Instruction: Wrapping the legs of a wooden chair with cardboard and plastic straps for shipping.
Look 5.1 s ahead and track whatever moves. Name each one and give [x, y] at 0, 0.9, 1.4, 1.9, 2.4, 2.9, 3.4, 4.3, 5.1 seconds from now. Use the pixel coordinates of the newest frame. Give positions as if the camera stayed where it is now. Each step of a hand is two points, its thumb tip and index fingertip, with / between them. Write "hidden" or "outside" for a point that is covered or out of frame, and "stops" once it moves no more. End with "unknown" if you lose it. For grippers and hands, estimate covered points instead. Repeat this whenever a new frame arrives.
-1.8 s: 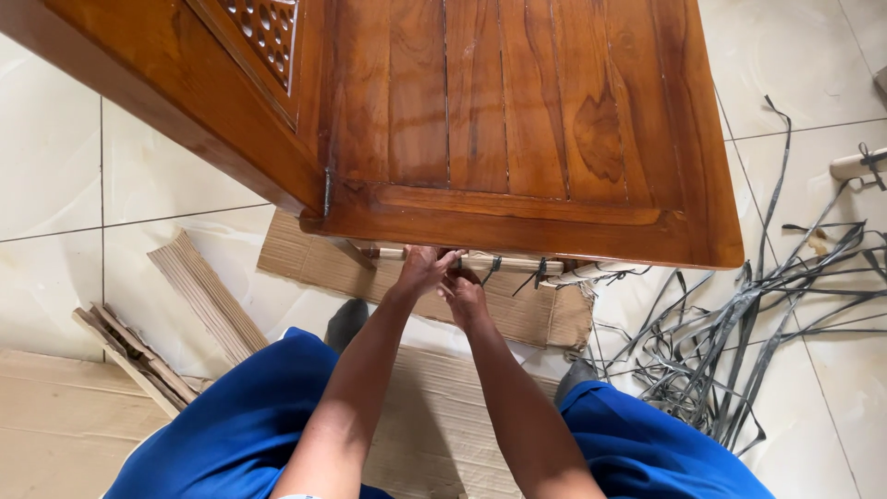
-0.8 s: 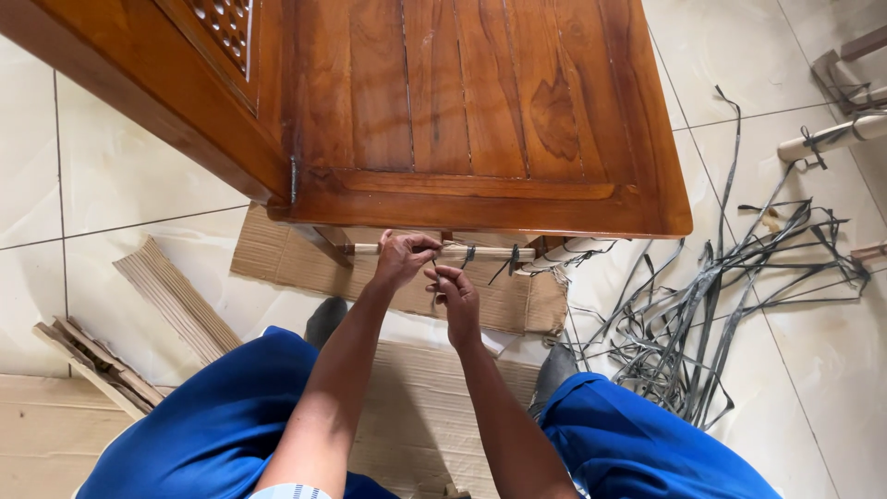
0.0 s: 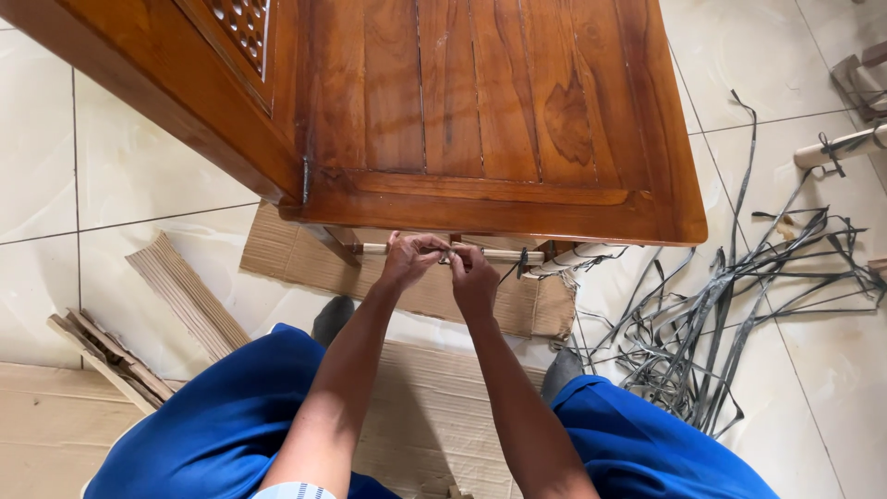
left hand: [442, 255]/[447, 249] [444, 249]/[441, 249] [443, 251]/[437, 258] [432, 238]/[428, 257] [427, 233]/[432, 253] [427, 236]/[430, 256] [442, 240]/[438, 259] [436, 256]/[439, 250] [438, 253]/[441, 250]
right hand: [452, 257]/[454, 253] [452, 254]/[446, 261] [452, 250]/[447, 256] [447, 263]/[447, 260] [445, 278]/[444, 273] [450, 278]/[448, 271] [443, 258]/[443, 248] [449, 250]/[445, 251] [445, 256]/[445, 247]

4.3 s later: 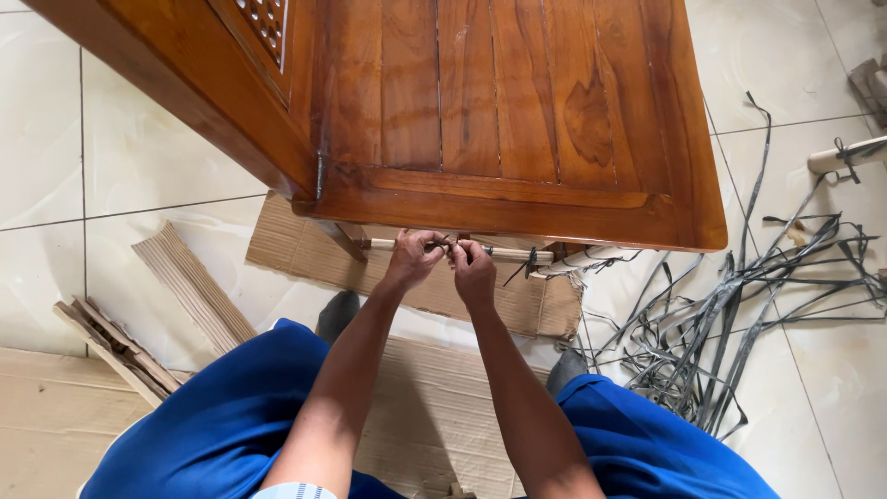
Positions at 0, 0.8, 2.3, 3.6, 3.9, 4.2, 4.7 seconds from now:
short black plastic strap: [446, 244] [449, 241] [452, 240] [483, 252] stops
left hand: [443, 250]/[446, 245] [445, 248]/[447, 245] [444, 237]/[442, 243] [456, 245]/[447, 229] [456, 248]/[449, 221] [480, 272]/[468, 234] [506, 335]/[520, 319]
right hand: [456, 245]/[452, 245] [452, 251]/[452, 242] [448, 250]/[448, 245] [453, 309]/[451, 310] [486, 324]/[481, 323] [529, 324]/[528, 320] [557, 319]/[572, 304]

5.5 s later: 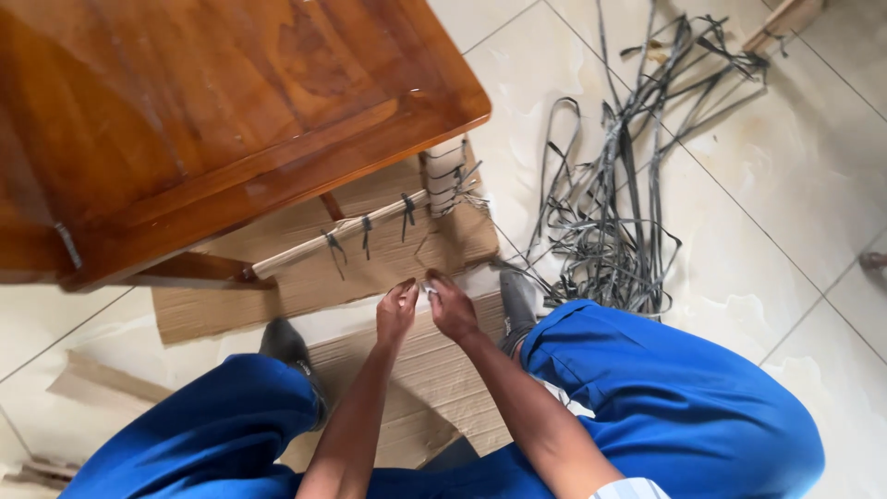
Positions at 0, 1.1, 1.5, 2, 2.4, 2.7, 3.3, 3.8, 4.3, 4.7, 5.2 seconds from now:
varnished wooden chair: [194, 104] [194, 104] [194, 104] [210, 102] [231, 94] [251, 83] [266, 91] [258, 100] [249, 111] stops
short black plastic strap: [421, 255] [372, 307] [390, 286] [439, 232] [442, 196] [456, 174] [477, 162] [394, 271] [351, 269] [357, 268] [354, 303]
left hand: [417, 288]/[414, 282] [311, 264]/[306, 249] [314, 254]/[310, 241] [312, 255]/[309, 241] [323, 248]/[318, 236] [339, 241]/[329, 236] [353, 244]/[342, 242] [333, 238]/[336, 236] [341, 241]/[344, 245] [348, 232]/[349, 238] [352, 230]/[346, 236]
right hand: [433, 293]/[426, 277] [380, 327]/[384, 327] [396, 272]/[395, 276] [451, 158]/[477, 155] [465, 136]/[487, 129] [471, 114]/[501, 104] [463, 154]/[478, 156] [389, 280]/[390, 285] [345, 253]/[351, 256] stops

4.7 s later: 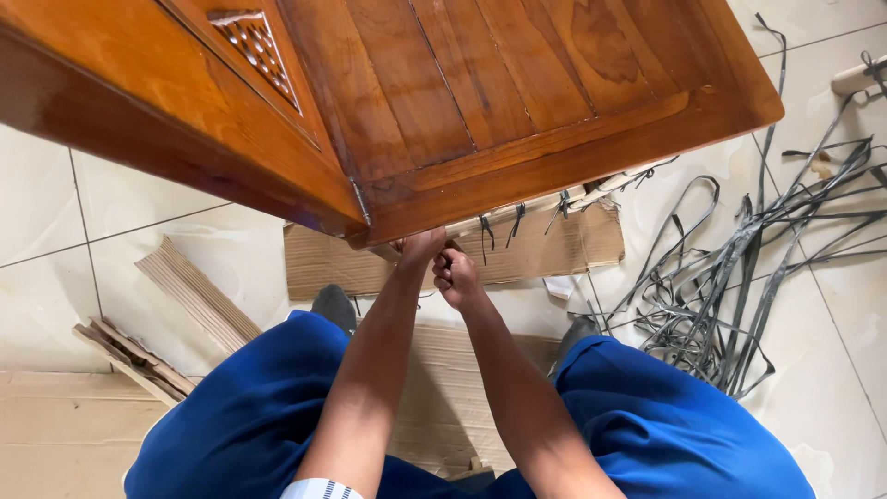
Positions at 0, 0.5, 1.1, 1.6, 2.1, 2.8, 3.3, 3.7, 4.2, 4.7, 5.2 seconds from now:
short black plastic strap: [441, 261] [428, 293] [444, 243] [444, 224] [443, 222] [446, 242] [446, 246] [444, 239] [447, 238] [449, 242] [451, 232]
right hand: [440, 252]/[445, 258] [442, 250]/[446, 255] [450, 252]/[441, 248] [447, 213]/[448, 222] [451, 205]/[449, 216] [446, 245]/[444, 238] [446, 248]/[441, 243] [448, 249]/[447, 245] [456, 266]/[452, 241] [453, 253]/[451, 248] [457, 232]/[456, 230]

